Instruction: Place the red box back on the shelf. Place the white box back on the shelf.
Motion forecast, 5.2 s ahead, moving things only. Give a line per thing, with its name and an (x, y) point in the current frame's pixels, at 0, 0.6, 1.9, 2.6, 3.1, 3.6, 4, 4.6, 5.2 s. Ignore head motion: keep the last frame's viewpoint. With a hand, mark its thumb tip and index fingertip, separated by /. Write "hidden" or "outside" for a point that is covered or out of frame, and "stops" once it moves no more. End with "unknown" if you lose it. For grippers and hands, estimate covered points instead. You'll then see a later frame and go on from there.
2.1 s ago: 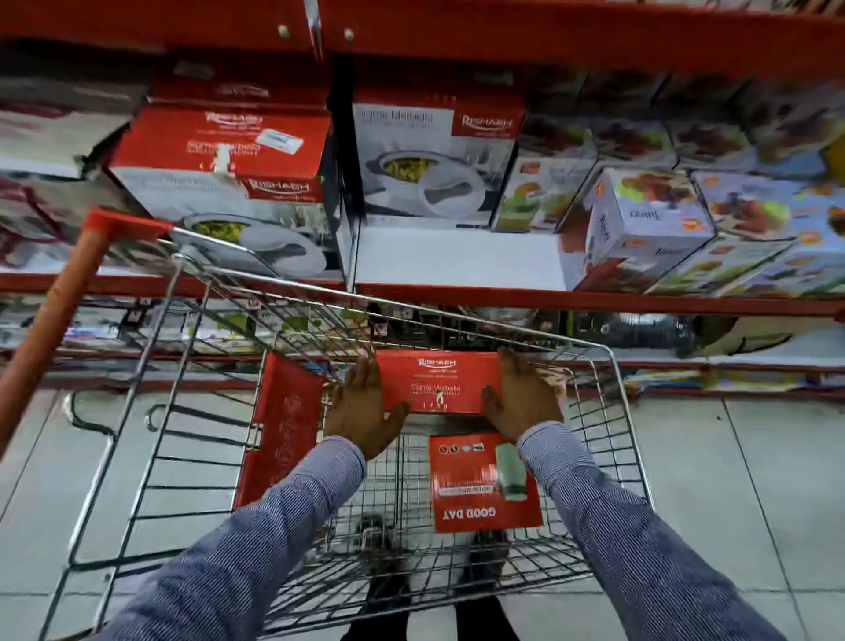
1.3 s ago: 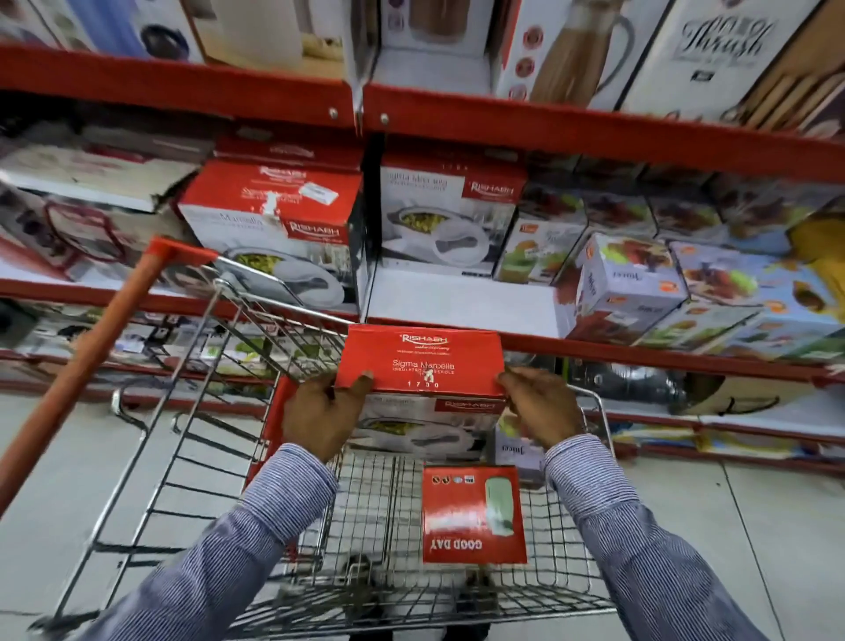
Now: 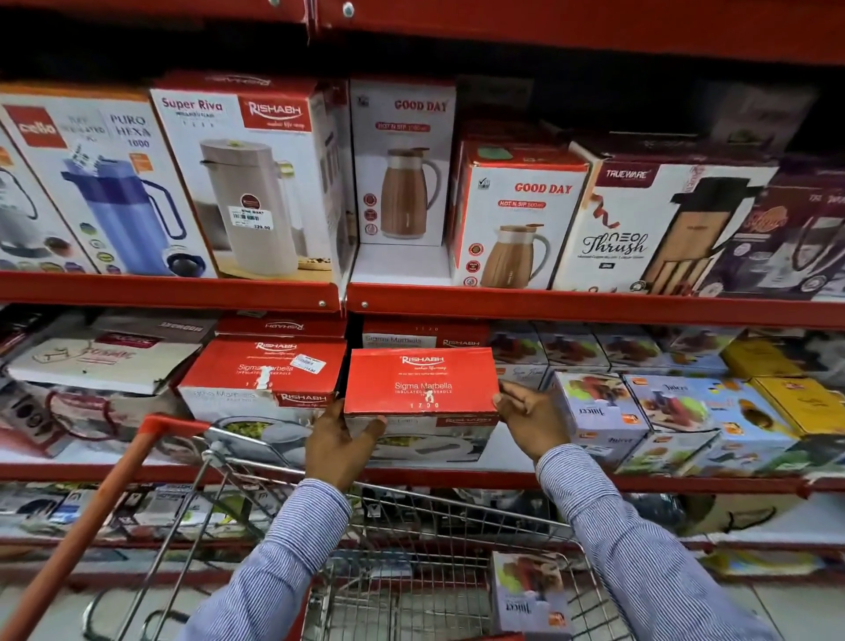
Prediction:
small white juicer box: (529, 596) (529, 596) (556, 566) (549, 433) (521, 424) (518, 411) (525, 406) stops
red-topped Good Day flask box: (495, 637) (495, 637) (495, 637) (495, 637) (495, 637) (495, 637) (495, 637) outside (509, 587)
left hand: (388, 422)/(363, 407) (400, 421)/(348, 394) (539, 564)/(552, 567) (535, 465)/(520, 417) (506, 455)/(496, 410) (516, 441)/(511, 406) (503, 539)/(487, 484) outside (445, 579)/(454, 561)
right hand: (492, 399)/(497, 385) (493, 400)/(494, 376) (601, 558)/(585, 571) (608, 450)/(602, 422) (579, 436)/(570, 412) (562, 434)/(560, 407) (569, 531)/(561, 484) outside (552, 540)/(544, 521)

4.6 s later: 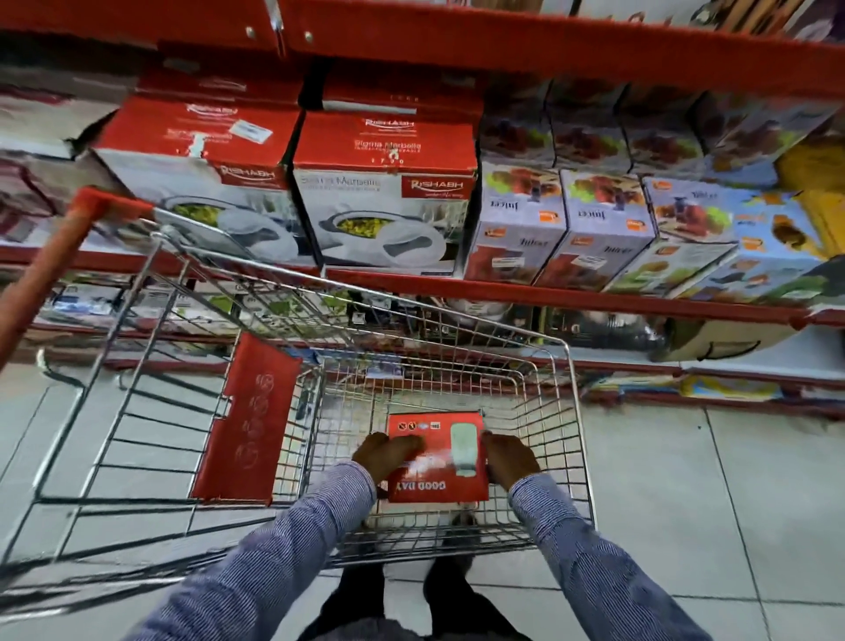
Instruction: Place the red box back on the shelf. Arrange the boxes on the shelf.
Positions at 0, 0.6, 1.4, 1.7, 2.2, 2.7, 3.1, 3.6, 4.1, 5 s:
red-topped Good Day flask box: (437, 457) (435, 338) outside outside outside outside outside outside outside outside
left hand: (432, 442)/(418, 458) (378, 342)/(388, 325) unknown
right hand: (487, 435)/(482, 454) (502, 315)/(497, 298) unknown

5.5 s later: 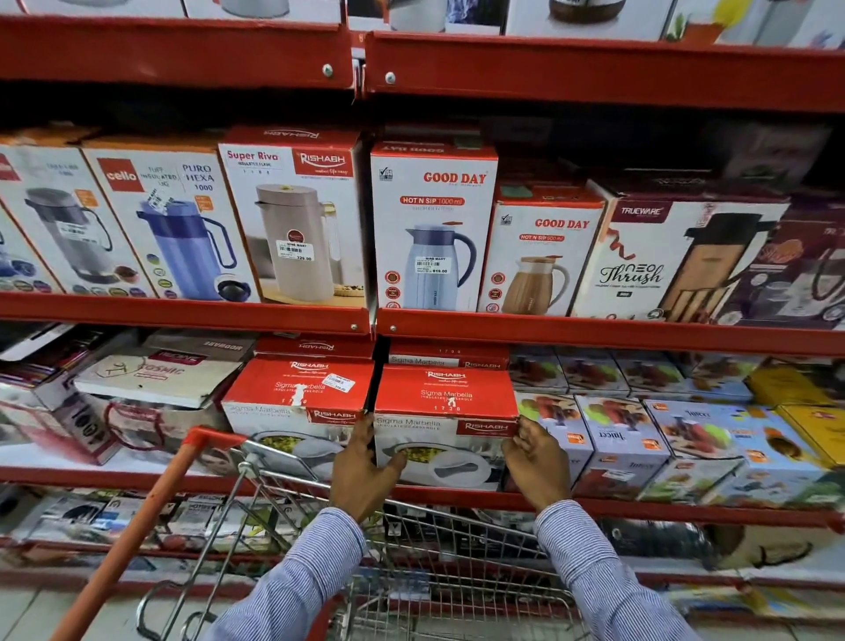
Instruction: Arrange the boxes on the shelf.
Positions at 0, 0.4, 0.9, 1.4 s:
left hand: (404, 452)/(372, 413) (484, 474)/(485, 460) (546, 475)/(535, 481) (547, 471)/(536, 459)
right hand: (502, 442)/(504, 418) (552, 443)/(562, 401) (570, 457)/(561, 388) (571, 458)/(561, 391)

